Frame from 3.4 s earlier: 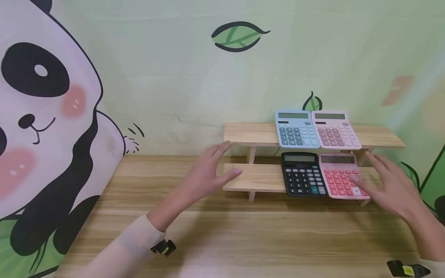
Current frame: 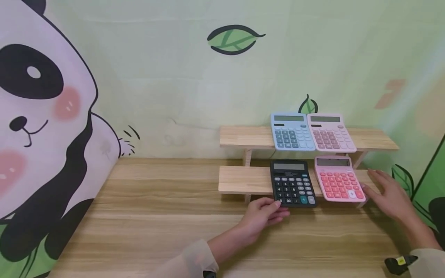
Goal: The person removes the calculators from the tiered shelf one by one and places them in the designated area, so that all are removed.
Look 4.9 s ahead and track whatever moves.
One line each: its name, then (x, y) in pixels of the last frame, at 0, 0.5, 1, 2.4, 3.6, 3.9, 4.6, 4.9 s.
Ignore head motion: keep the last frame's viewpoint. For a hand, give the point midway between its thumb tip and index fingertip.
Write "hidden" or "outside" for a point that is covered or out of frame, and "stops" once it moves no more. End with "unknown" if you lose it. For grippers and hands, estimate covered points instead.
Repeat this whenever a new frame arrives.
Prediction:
black calculator: (292, 183) (292, 184) (294, 187) (268, 185) (170, 171) (159, 174) (145, 173) (145, 176)
left hand: (274, 197) (276, 189) (278, 191) (253, 186) (165, 173) (153, 175) (138, 173) (138, 175)

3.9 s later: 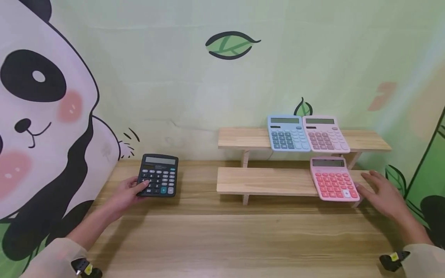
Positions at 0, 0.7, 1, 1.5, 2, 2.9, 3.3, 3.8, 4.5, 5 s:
black calculator: (158, 175) (144, 174) (145, 177) stops
left hand: (152, 176) (138, 175) (138, 176) (135, 177) (132, 179) (133, 181) (133, 180) (132, 180) (142, 159) (208, 139)

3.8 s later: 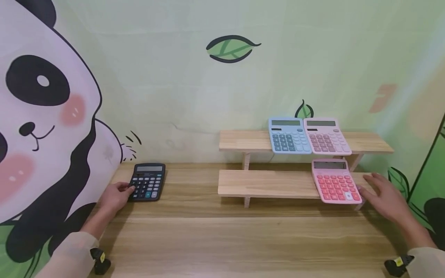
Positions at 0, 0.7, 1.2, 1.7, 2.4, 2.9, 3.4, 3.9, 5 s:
light blue calculator: (289, 135) (289, 135) (289, 135) (289, 135) (289, 135) (288, 137) (284, 143) (286, 141) (275, 147)
left hand: (134, 182) (144, 161) (209, 141) (252, 147) (271, 152) (272, 150) (270, 156) (274, 150) (263, 155)

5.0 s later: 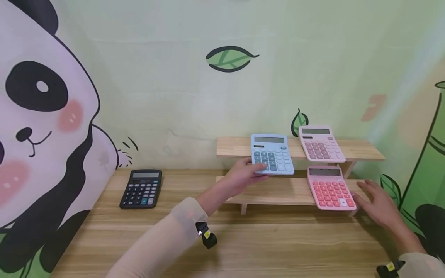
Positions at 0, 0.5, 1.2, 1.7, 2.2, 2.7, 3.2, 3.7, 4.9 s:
light blue calculator: (272, 154) (271, 155) (221, 144) (191, 148) (181, 172) (184, 183) (185, 184) (186, 185) (183, 190)
left hand: (260, 162) (259, 162) (214, 153) (187, 156) (177, 176) (179, 185) (180, 186) (181, 186) (171, 192)

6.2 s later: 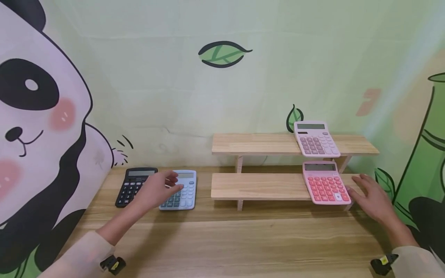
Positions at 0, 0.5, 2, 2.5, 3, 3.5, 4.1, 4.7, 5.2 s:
pale pink calculator: (316, 139) (316, 139) (316, 139) (317, 140) (315, 141) (312, 145) (312, 145) (308, 149) (301, 150)
left hand: (182, 178) (212, 176) (291, 152) (299, 153) (297, 154) (294, 159) (290, 152) (290, 153) (286, 155)

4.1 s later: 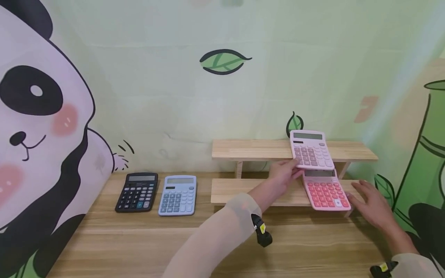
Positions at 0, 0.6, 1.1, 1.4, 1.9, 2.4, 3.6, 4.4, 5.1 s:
pale pink calculator: (311, 150) (308, 155) (301, 155) (288, 154) (257, 166) (218, 167) (132, 198) (124, 219) (122, 220)
left hand: (290, 157) (290, 158) (285, 160) (272, 160) (243, 172) (207, 172) (125, 199) (116, 218) (111, 218)

